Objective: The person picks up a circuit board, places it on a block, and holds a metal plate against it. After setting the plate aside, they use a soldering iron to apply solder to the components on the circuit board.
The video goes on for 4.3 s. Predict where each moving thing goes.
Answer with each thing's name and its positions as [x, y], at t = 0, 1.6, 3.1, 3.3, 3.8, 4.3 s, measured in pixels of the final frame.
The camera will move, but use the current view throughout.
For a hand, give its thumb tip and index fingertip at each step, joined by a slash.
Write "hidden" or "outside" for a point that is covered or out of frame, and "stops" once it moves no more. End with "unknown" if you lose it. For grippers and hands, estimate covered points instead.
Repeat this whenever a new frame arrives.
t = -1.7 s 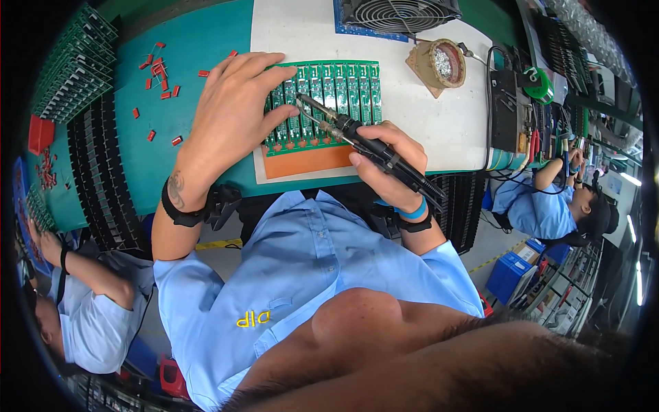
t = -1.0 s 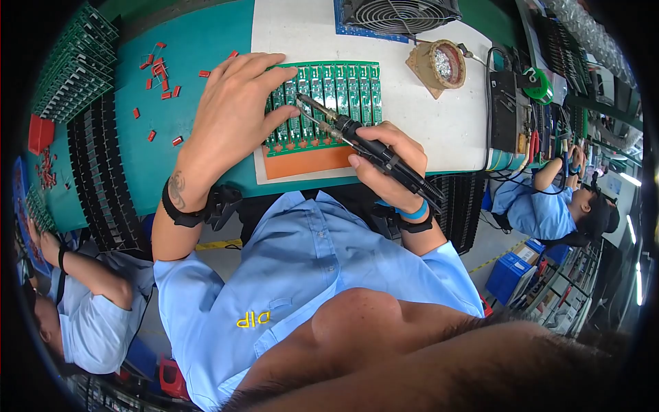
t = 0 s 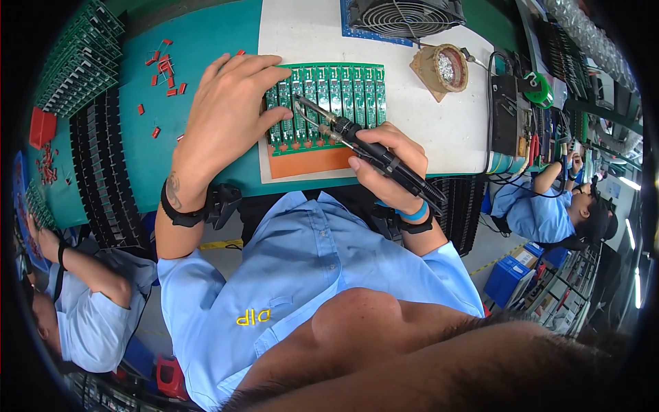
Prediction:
green circuit board panel: [325, 106] [327, 107] hidden [328, 107] [323, 105] [315, 98]
flat orange block: [311, 162] [311, 162] [311, 162] [311, 162] [311, 162] [333, 160]
black soldering iron: [369, 150] [374, 153] [357, 149] [357, 149] [412, 151] [451, 128]
right hand: [352, 160]/[359, 133] [354, 163]/[362, 136] [338, 159]/[342, 131] [339, 159]/[343, 132] [390, 158]/[408, 130] [430, 125]/[453, 112]

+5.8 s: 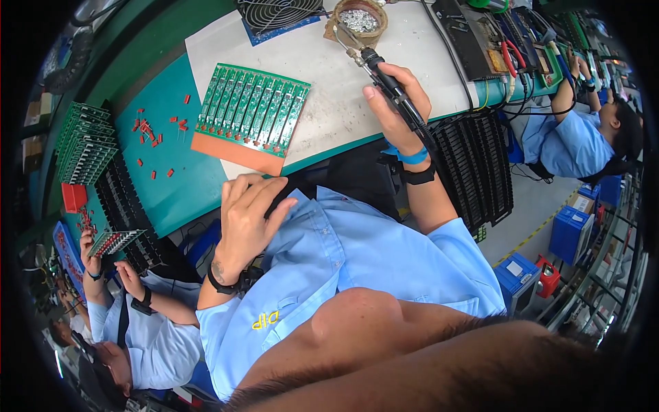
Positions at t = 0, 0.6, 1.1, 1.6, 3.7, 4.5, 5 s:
flat orange block: [237, 153] [263, 162] [265, 163] hidden [262, 165] [210, 145] [209, 118]
black soldering iron: [387, 84] [338, 87] [337, 94] [337, 96] [383, 134] [400, 69] [397, 69]
left hand: [289, 202]/[281, 176] [278, 134]/[295, 83] [278, 134]/[296, 89] unknown
right hand: [363, 90]/[376, 64] [322, 100]/[325, 67] [321, 105]/[323, 73] [319, 107]/[322, 75] [369, 145]/[369, 118] [373, 78]/[392, 47] [371, 83]/[390, 51]

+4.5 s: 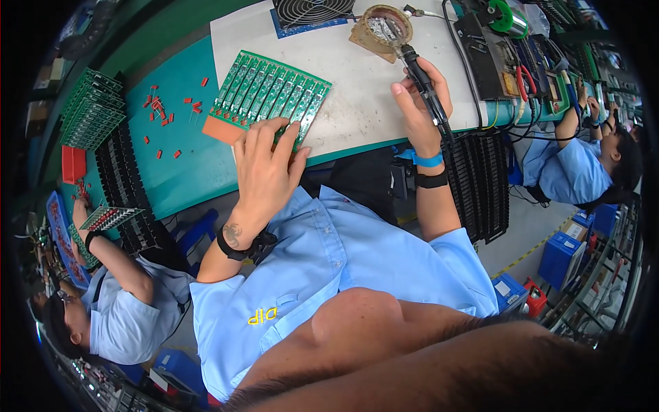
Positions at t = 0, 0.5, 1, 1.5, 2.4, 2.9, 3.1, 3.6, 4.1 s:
flat orange block: [223, 131] [225, 103] [230, 87] stops
black soldering iron: [420, 80] [417, 81] [389, 149] [371, 162] [377, 155] [371, 153] [369, 151] [382, 143] [393, 117]
left hand: [304, 155]/[296, 125] [272, 154]/[279, 132] [241, 144]/[235, 116] [233, 128]/[223, 105] [240, 127]/[230, 106] [247, 127]/[233, 105] unknown
right hand: [393, 86]/[414, 59] [391, 90]/[412, 62] [374, 164]/[381, 132] [359, 174]/[354, 148] [364, 168]/[360, 140] [361, 165]/[356, 137] [359, 164]/[354, 136] [371, 153]/[369, 125] [380, 127]/[393, 97]

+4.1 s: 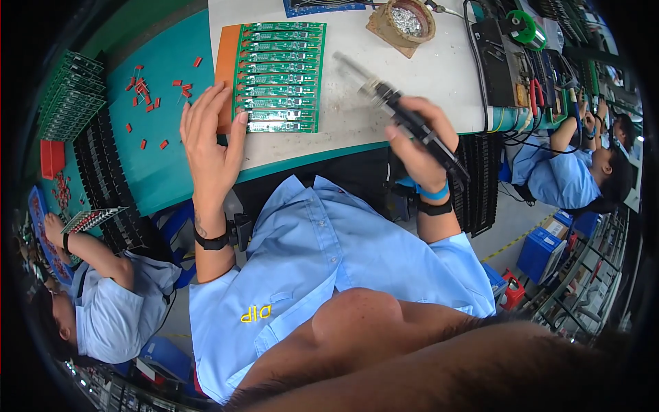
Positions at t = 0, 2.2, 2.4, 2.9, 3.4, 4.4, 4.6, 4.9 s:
flat orange block: [226, 67] hidden hidden [227, 66] [227, 64] [226, 52] [227, 55] [227, 58]
black soldering iron: [406, 116] [378, 127] [388, 119] [416, 97] [441, 79] [351, 89] [340, 82] [358, 85]
right hand: [390, 124]/[408, 95] [363, 140]/[364, 110] unknown

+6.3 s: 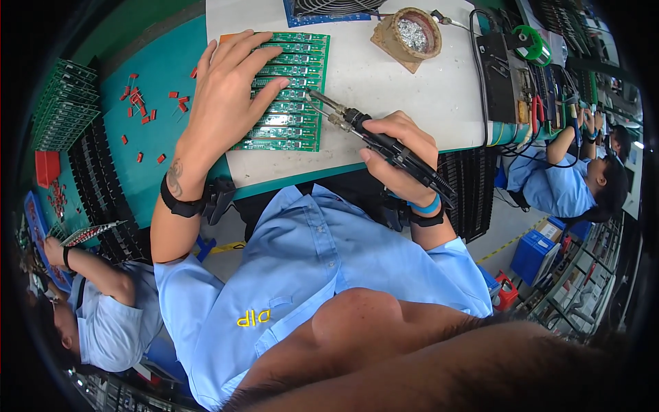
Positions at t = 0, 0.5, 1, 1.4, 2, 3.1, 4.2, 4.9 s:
green circuit board panel: [281, 90] [281, 90] [280, 89] [278, 88] [283, 102] [284, 103] [283, 103] [287, 116]
flat orange block: [229, 39] [229, 39] [224, 146] [219, 137] [222, 148] [223, 149] [222, 149] [223, 156]
black soldering iron: [379, 139] [410, 125] [438, 112] [421, 111] [385, 145] [390, 136] [444, 100] [392, 138]
left hand: [279, 79]/[275, 52] [280, 80]/[274, 51] [278, 74]/[274, 32] [274, 73]/[275, 25] [283, 87]/[284, 41] [280, 82]/[282, 43] [280, 84]/[284, 44] [283, 96]/[293, 64]

